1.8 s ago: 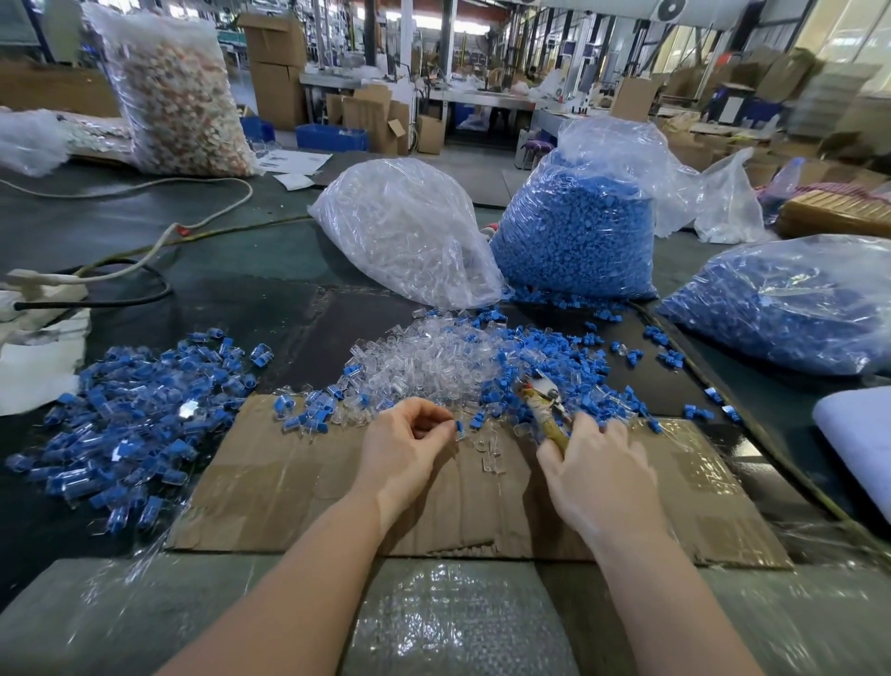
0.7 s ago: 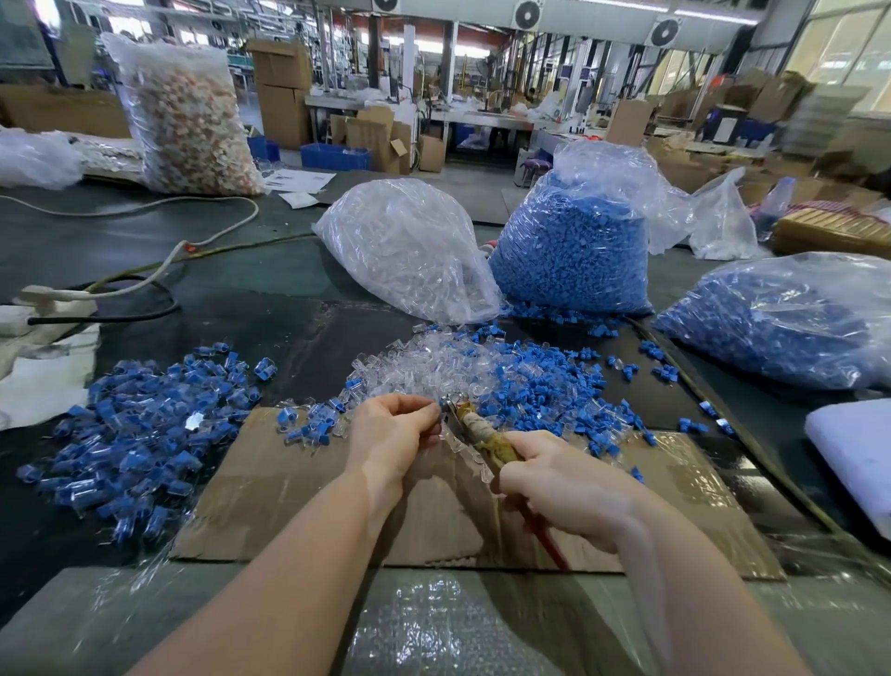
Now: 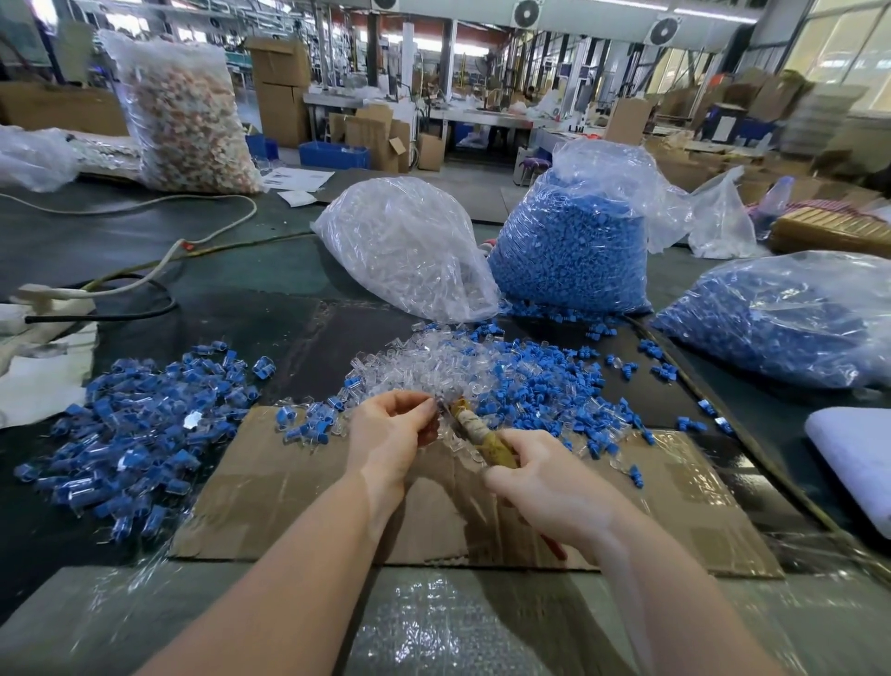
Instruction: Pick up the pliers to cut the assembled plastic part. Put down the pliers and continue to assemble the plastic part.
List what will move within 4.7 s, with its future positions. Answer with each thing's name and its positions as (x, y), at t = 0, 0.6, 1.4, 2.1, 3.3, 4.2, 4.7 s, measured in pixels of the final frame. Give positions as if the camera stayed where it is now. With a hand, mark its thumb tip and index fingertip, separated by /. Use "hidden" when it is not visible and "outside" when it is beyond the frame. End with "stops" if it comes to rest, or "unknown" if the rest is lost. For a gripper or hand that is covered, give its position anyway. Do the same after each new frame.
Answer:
pliers with yellow and red handles: (496, 449) (563, 439) (593, 452) (575, 455) stops
small blue and clear plastic part: hidden hidden hidden (474, 431) (464, 442) (462, 448) (463, 450)
left hand: (431, 406)/(433, 399) (313, 404)/(312, 385) (484, 460)/(480, 449) (453, 441)/(457, 438) stops
right hand: (483, 469)/(479, 475) (545, 445)/(580, 404) (516, 430)/(534, 387) (486, 418)/(470, 418) (473, 445)/(471, 447) (462, 456)/(458, 432) (462, 455)/(459, 436)

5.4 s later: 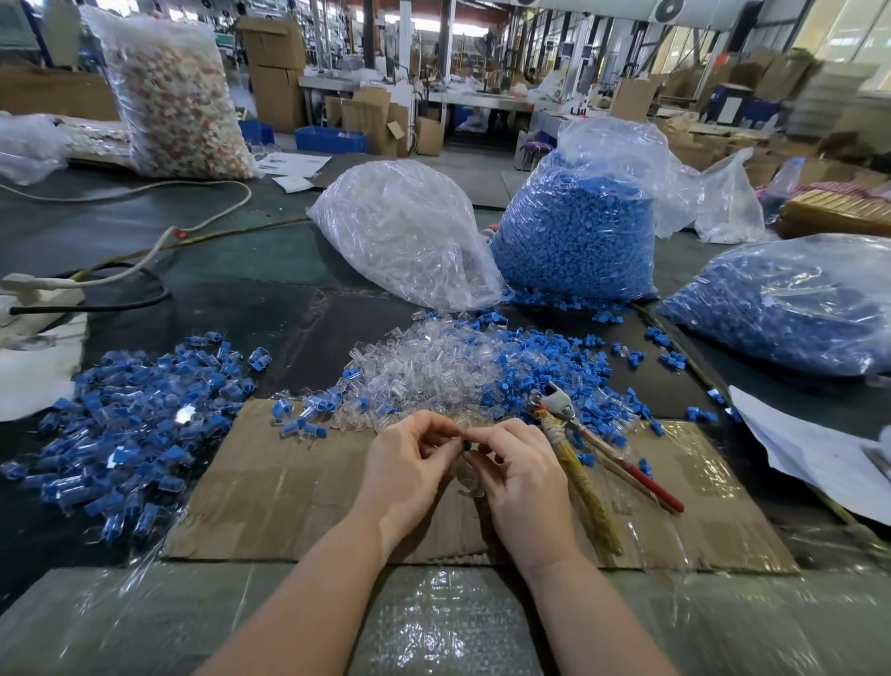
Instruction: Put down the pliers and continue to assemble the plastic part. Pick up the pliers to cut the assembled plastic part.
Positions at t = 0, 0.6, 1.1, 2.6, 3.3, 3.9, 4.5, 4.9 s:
pliers with yellow and red handles: (585, 454) (578, 451) (501, 437) (501, 445) (551, 423) (558, 440) (567, 434) (567, 434)
small blue and clear plastic part: (466, 445) (462, 439) (448, 400) (444, 399) hidden hidden hidden hidden
left hand: (460, 442)/(463, 433) (454, 436)/(456, 428) (440, 404)/(441, 399) (433, 402)/(434, 394) (317, 389)/(322, 379) (516, 523)/(523, 489) (475, 438)/(470, 416) (480, 445)/(471, 419)
right hand: (464, 452)/(460, 433) (570, 469)/(596, 450) (497, 461)/(517, 473) (504, 462)/(500, 476) (538, 431)/(561, 380) (524, 431)/(569, 385) (499, 396)/(489, 371) (500, 395)/(484, 384)

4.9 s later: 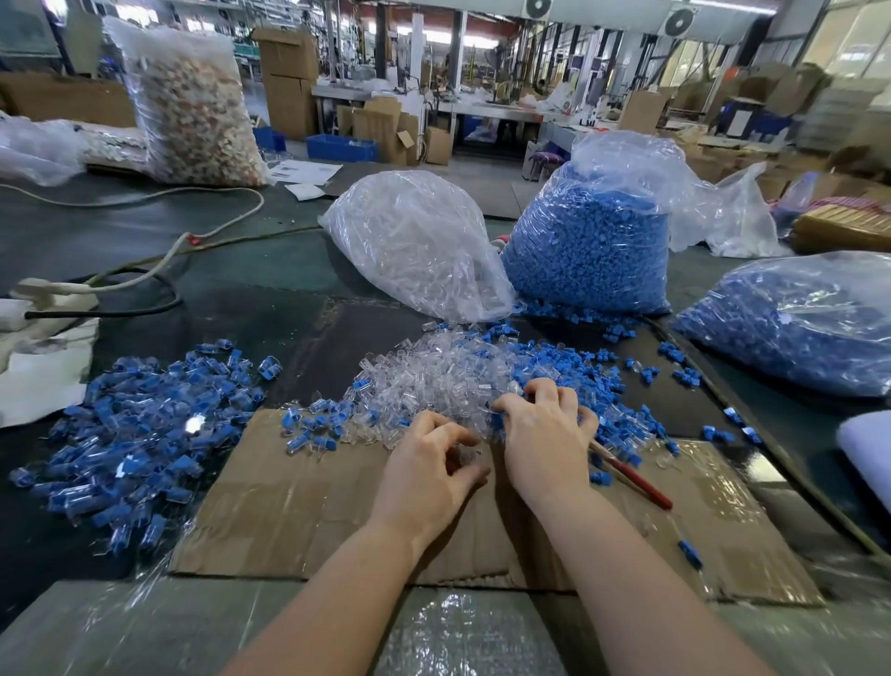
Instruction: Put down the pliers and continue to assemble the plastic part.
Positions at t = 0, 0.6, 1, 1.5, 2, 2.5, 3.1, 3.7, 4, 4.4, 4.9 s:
left hand: (492, 461)/(483, 434) (478, 456)/(485, 430) (479, 456)/(483, 433) (479, 458)/(483, 433) (482, 458)/(482, 435) (478, 448)/(482, 424) (485, 462)/(488, 433) (468, 454)/(480, 437) (471, 451)/(480, 447) (474, 457)/(480, 453) (468, 450)/(480, 447)
right hand: (512, 410)/(496, 398) (512, 435)/(487, 432) (530, 438)/(510, 408) (629, 441)/(604, 401) (607, 424)/(594, 418) (565, 387)/(554, 386) (501, 447)/(496, 448) (497, 450)/(490, 448) (486, 448)/(491, 456) (477, 456)/(492, 472) (477, 466)/(469, 441)

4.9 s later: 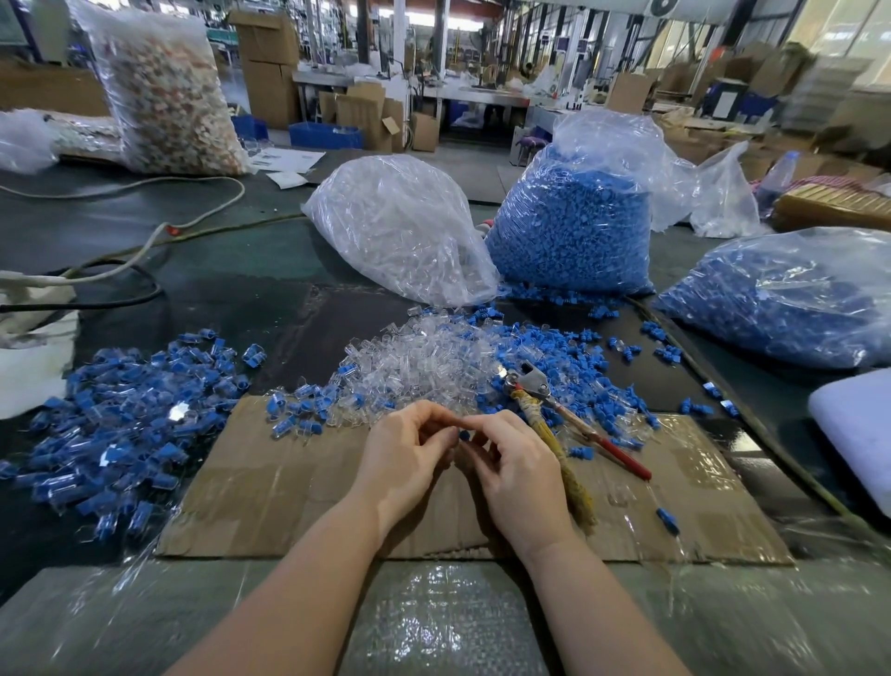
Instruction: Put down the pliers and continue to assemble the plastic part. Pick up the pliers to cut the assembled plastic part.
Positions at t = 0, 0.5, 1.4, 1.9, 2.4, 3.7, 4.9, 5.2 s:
pliers with yellow and red handles: (560, 428) (560, 428) (516, 416) (492, 434) (491, 435) (563, 419) (595, 437) (595, 437)
small blue and clear plastic part: (464, 435) (465, 437) (447, 402) (439, 395) (435, 397) hidden hidden hidden
left hand: (453, 429)/(464, 425) (460, 431)/(465, 427) (439, 401)/(440, 400) (431, 396)/(430, 399) (427, 395)/(428, 398) (292, 382)/(297, 374) (476, 430)/(483, 404) (475, 437)/(479, 406)
right hand: (461, 444)/(453, 420) (459, 446)/(458, 423) (502, 417)/(523, 442) (499, 461)/(498, 463) (493, 458)/(478, 462) (541, 431)/(574, 377) (520, 415)/(503, 419) (504, 420)/(493, 417)

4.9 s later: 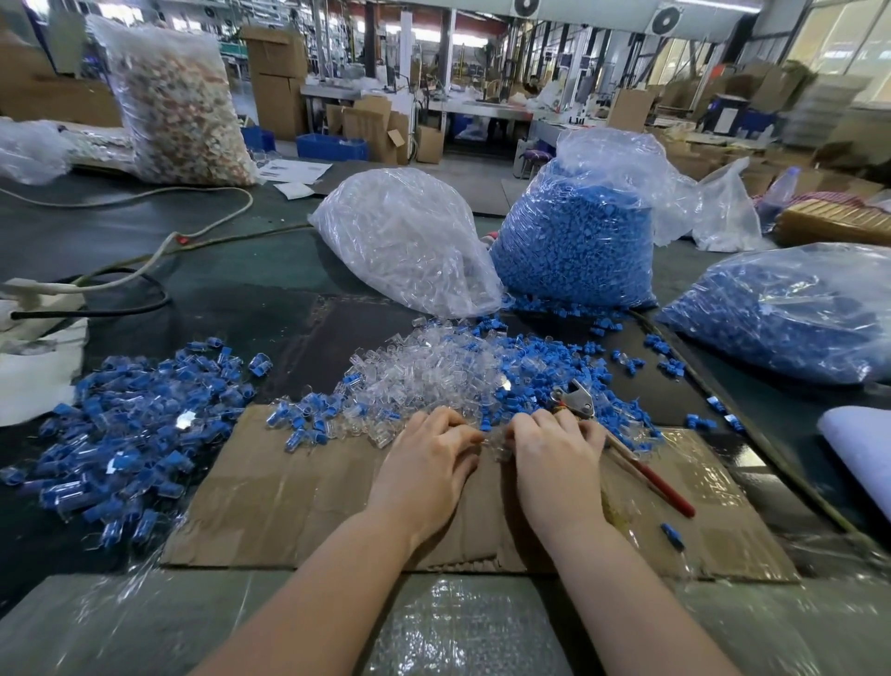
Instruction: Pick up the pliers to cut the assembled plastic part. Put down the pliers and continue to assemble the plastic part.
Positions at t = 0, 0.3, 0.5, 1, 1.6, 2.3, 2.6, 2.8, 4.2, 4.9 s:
small blue and clear plastic part: hidden hidden hidden hidden (500, 438) (496, 446) (492, 446) (492, 445) (492, 443) (475, 432)
left hand: (482, 441)/(488, 415) (481, 448)/(484, 417) (497, 463)/(499, 428) (479, 445)/(494, 419) (487, 453)/(496, 422) (476, 449)/(484, 436) (471, 445)/(477, 429) (462, 448)/(472, 420) (479, 449)/(483, 447) (460, 437)/(464, 431)
right hand: (525, 426)/(508, 430) (509, 431)/(498, 429) (498, 433)/(487, 435) (506, 428)/(500, 430) (507, 428)/(500, 428) (507, 433)/(501, 430) (501, 435)/(497, 436) (502, 435)/(497, 435) (502, 434)/(496, 435) (480, 435)/(482, 441)

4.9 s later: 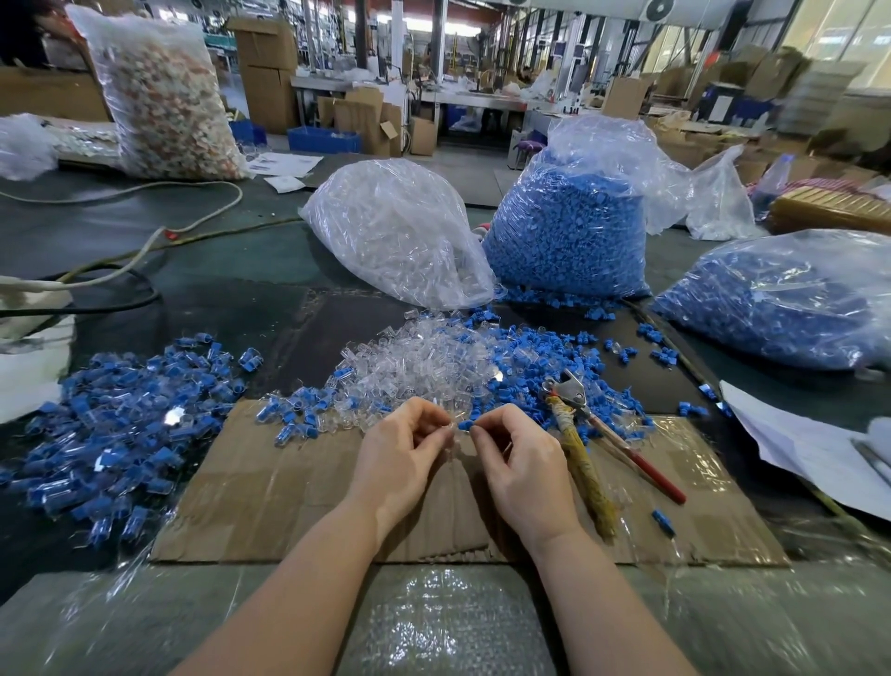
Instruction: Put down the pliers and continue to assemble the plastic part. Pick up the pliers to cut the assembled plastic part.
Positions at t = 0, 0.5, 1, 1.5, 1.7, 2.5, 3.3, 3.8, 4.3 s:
pliers with yellow and red handles: (592, 439) (592, 439) (592, 439) (592, 439) (592, 439) (582, 440) (495, 447) stops
small blue and clear plastic part: (465, 425) (460, 435) (458, 435) (457, 430) (456, 433) (450, 424) (438, 405) stops
left hand: (450, 429)/(454, 424) (454, 441)/(457, 429) (448, 432)/(457, 427) (453, 432)/(452, 429) (453, 429)/(450, 427) (446, 422)/(444, 416) (434, 411)/(430, 405) stops
right hand: (470, 428)/(472, 433) (459, 438)/(473, 448) (449, 444)/(453, 425) (462, 436)/(466, 414) (510, 413)/(537, 382) (563, 443)/(602, 420) (505, 491)/(486, 491) (509, 483)/(488, 481) (503, 475)/(484, 475)

